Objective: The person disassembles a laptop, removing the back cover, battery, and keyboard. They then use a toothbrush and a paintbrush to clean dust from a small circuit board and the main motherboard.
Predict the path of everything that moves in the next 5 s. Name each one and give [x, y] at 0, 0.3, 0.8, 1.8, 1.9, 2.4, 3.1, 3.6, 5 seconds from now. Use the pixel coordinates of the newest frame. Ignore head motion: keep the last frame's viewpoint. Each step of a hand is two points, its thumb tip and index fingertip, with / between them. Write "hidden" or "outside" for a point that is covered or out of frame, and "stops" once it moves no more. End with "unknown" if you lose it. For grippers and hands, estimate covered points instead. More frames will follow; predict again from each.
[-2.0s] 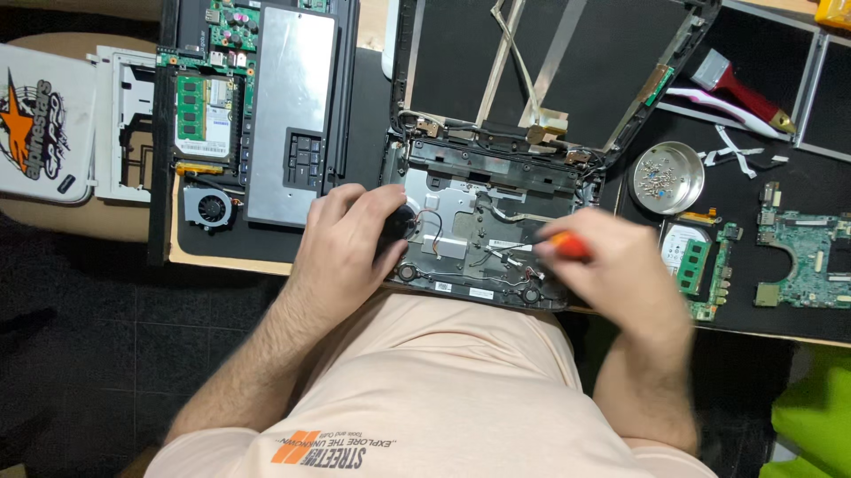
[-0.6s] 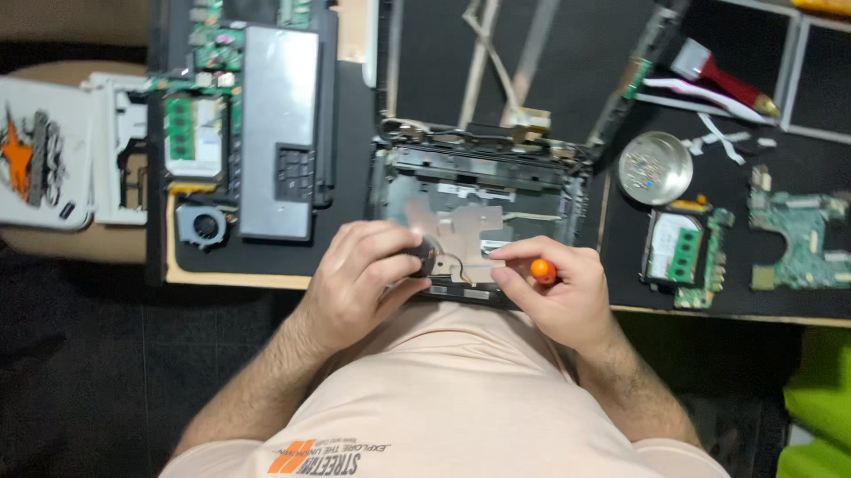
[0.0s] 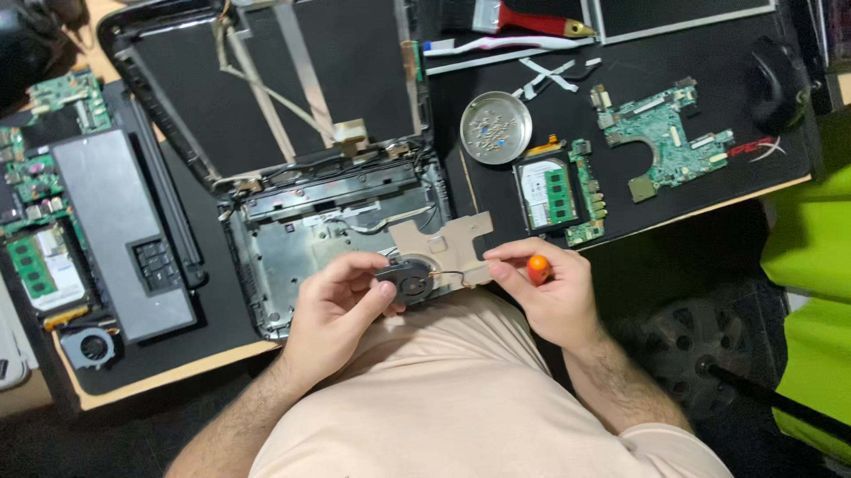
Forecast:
orange-handled screwdriver: [537, 268] [630, 234] [681, 157] [471, 72] [485, 91] [508, 257] [494, 242] [456, 200] [426, 192]
metal heatsink plate with black fan: [439, 259] [545, 201] [610, 116] [600, 116] stops
dark gray laptop shell with star sticker: [326, 186] [326, 186] [326, 186] [328, 183] [321, 190] [350, 248] [361, 243] [337, 263] [180, 248]
left hand: [389, 291]/[389, 267] [414, 282]/[424, 260] [436, 299]/[440, 292] [131, 149]/[109, 96] [137, 180]/[112, 143] [236, 336]/[229, 330] [278, 330]/[223, 277] [239, 340]/[252, 306] [44, 364]/[73, 304]
right hand: [491, 259]/[491, 255] [579, 220]/[585, 213] [646, 143]/[649, 134] [440, 72]/[433, 20] [451, 87]/[449, 42] [499, 241]/[466, 236] [465, 267]/[466, 204] [448, 215]/[436, 179] [440, 206]/[430, 165]

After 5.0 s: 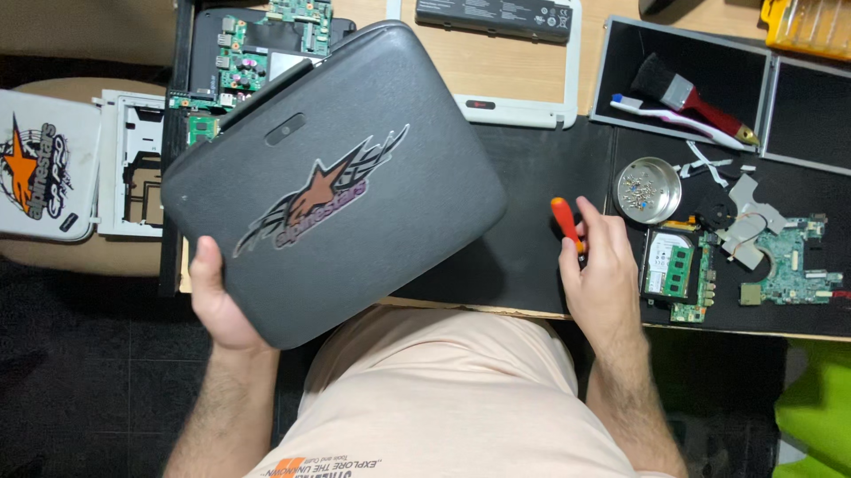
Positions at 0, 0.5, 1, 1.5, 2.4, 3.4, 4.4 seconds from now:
orange-handled screwdriver: [568, 224] [540, 210] [541, 225] [542, 237] [570, 199] [548, 108] [568, 266]
dark gray laptop shell with star sticker: [332, 186] [386, 241] [458, 236] [421, 269] [478, 238] [491, 212] [491, 212]
white screen bezel: [489, 60] [489, 60] [489, 60] [489, 60] [489, 60] [484, 44] [498, 186]
left hand: [204, 241]/[241, 198] [269, 250]/[302, 230] [372, 255]/[342, 189] [332, 293]/[301, 216] [407, 261]/[378, 192] [429, 114]/[425, 85] [443, 274]/[447, 244]
right hand: [569, 241]/[580, 203] [573, 255]/[538, 218] [566, 253]/[572, 201] [551, 244]/[538, 222] [551, 198]/[553, 179] [548, 115]/[534, 85] [552, 278]/[550, 243]

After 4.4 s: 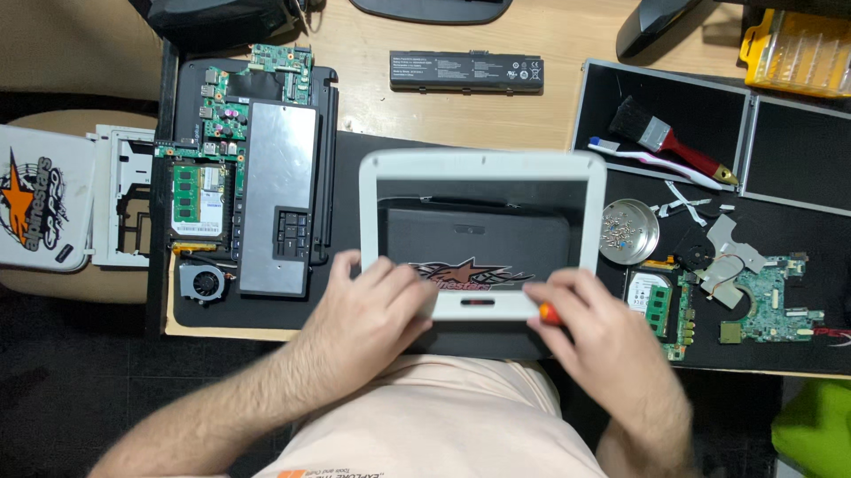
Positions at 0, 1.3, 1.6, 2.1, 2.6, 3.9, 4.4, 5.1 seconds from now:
orange-handled screwdriver: [549, 313] [517, 278] [515, 278] [517, 275] [515, 275] [587, 102] [559, 20] [578, 31]
dark gray laptop shell with star sticker: [472, 266] [454, 212] [458, 209] [462, 205] [458, 209] [458, 171] [461, 151] [444, 88]
white screen bezel: [479, 235] [453, 213] [455, 210] [458, 210] [455, 211] [459, 167] [461, 149] [446, 91]
black laptop battery: [467, 72] [474, 68] [501, 52] outside outside outside outside outside
left hand: [426, 319]/[429, 292] [455, 100]/[445, 58] [493, 90]/[466, 55] [553, 56]/outside [525, 57]/[528, 51] [424, 261]/[423, 198] [445, 248]/[447, 182] [434, 187]/[428, 113]
right hand: [533, 324]/[531, 290] [496, 299]/[504, 251] [496, 300]/[501, 250] [496, 297]/[501, 251] [497, 298]/[499, 253] [551, 115]/[580, 91] [543, 50]/[565, 20] [552, 59]/[572, 20]

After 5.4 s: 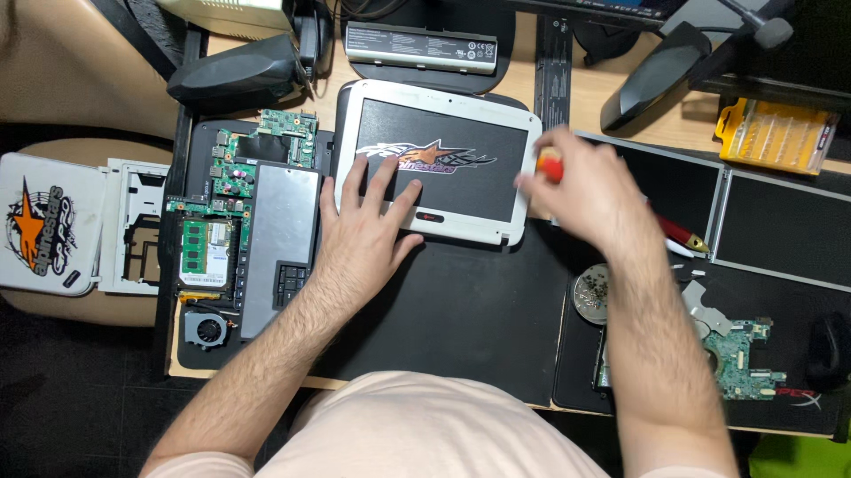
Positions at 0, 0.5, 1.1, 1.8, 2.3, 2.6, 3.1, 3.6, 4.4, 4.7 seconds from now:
orange-handled screwdriver: [549, 166] [534, 219] [529, 220] [533, 214] [504, 244] [463, 263] [491, 268] stops
dark gray laptop shell with star sticker: [429, 162] [428, 160] [430, 159] [432, 153] [432, 144] stops
white screen bezel: [433, 161] [431, 155] [433, 150] [435, 145] [436, 137] stops
white laptop palmrest frame: [133, 227] [133, 227] [133, 227] [133, 227] [133, 227] [133, 227] [133, 227] [137, 231] outside [160, 267]
black laptop palmrest frame: hidden hidden hidden hidden hidden hidden hidden hidden outside [150, 278]
left hand: [417, 237]/[417, 187] [418, 228]/[414, 183] [406, 236]/[415, 179] [406, 232]/[414, 183] [414, 255]/[415, 198] [428, 338]/[426, 325] [87, 352]/[114, 372] [148, 274]/[147, 282] outside [45, 332]/[61, 317]
right hand: [527, 189]/[534, 160] [493, 248]/[518, 185] [498, 232]/[516, 191] [494, 231]/[520, 182] [502, 258]/[495, 226] [471, 279]/[452, 248] [377, 311]/[373, 307] [380, 306]/[379, 305] [357, 307]/[356, 306] [311, 304]/[315, 249]

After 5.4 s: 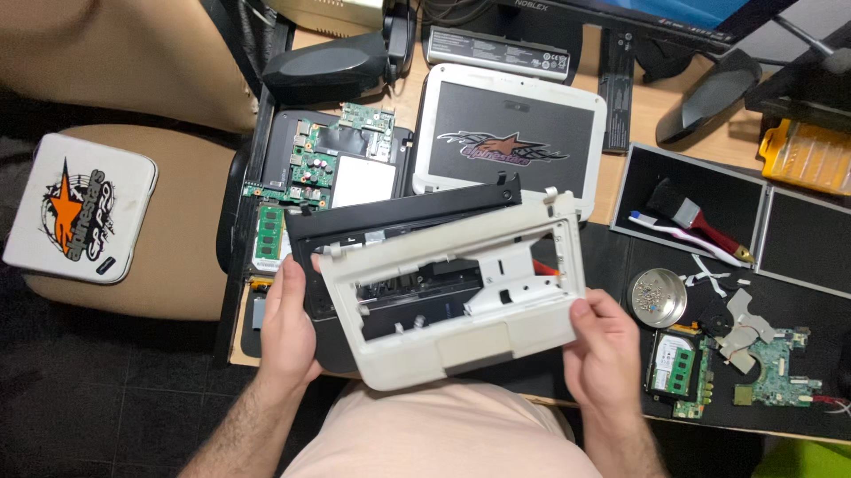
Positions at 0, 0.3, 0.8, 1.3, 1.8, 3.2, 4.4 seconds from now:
white laptop palmrest frame: [455, 292] [553, 221] [523, 110] [517, 119] stops
black laptop palmrest frame: [399, 272] [402, 290] [401, 308] [409, 295] [400, 281] [204, 226] [185, 232]
left hand: [287, 264]/[304, 244] [286, 266]/[320, 277] [279, 282]/[314, 295] [283, 273]/[318, 283] [286, 325]/[306, 299] [197, 281]/[211, 284] [297, 333]/[281, 307]
right hand: [575, 305]/[568, 301] [672, 256]/[660, 254] [605, 168]/[601, 174] [578, 222]/[579, 211] [518, 290]/[497, 247] [455, 300]/[454, 307] [440, 321]/[437, 328]

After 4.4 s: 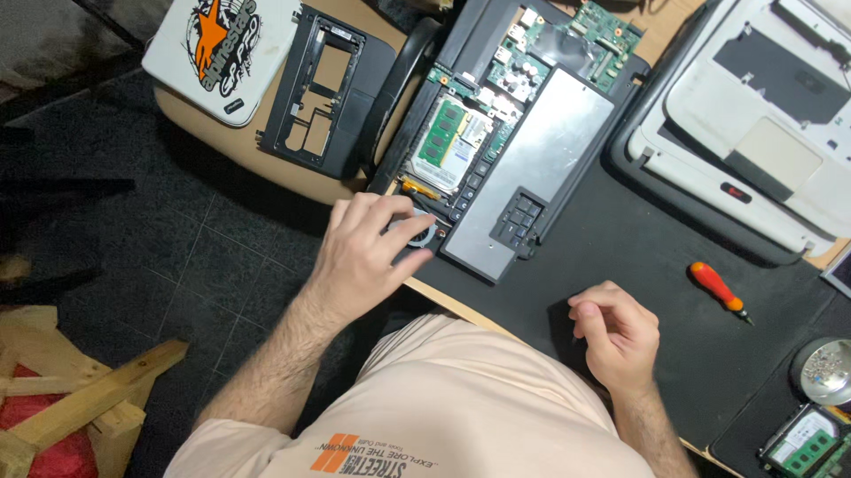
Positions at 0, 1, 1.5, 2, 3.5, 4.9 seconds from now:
silver-backed laptop keyboard: [529, 173] [560, 204] [673, 306] [651, 274] [773, 410] outside
left hand: [430, 251]/[428, 220] [485, 271]/[485, 280] [552, 325]/[566, 335] [508, 342]/[503, 301] [706, 369]/[700, 378] outside
right hand: [586, 300]/[574, 305] [568, 310]/[568, 285] [822, 441]/[724, 270] [627, 319]/[640, 312] outside outside/[754, 453]

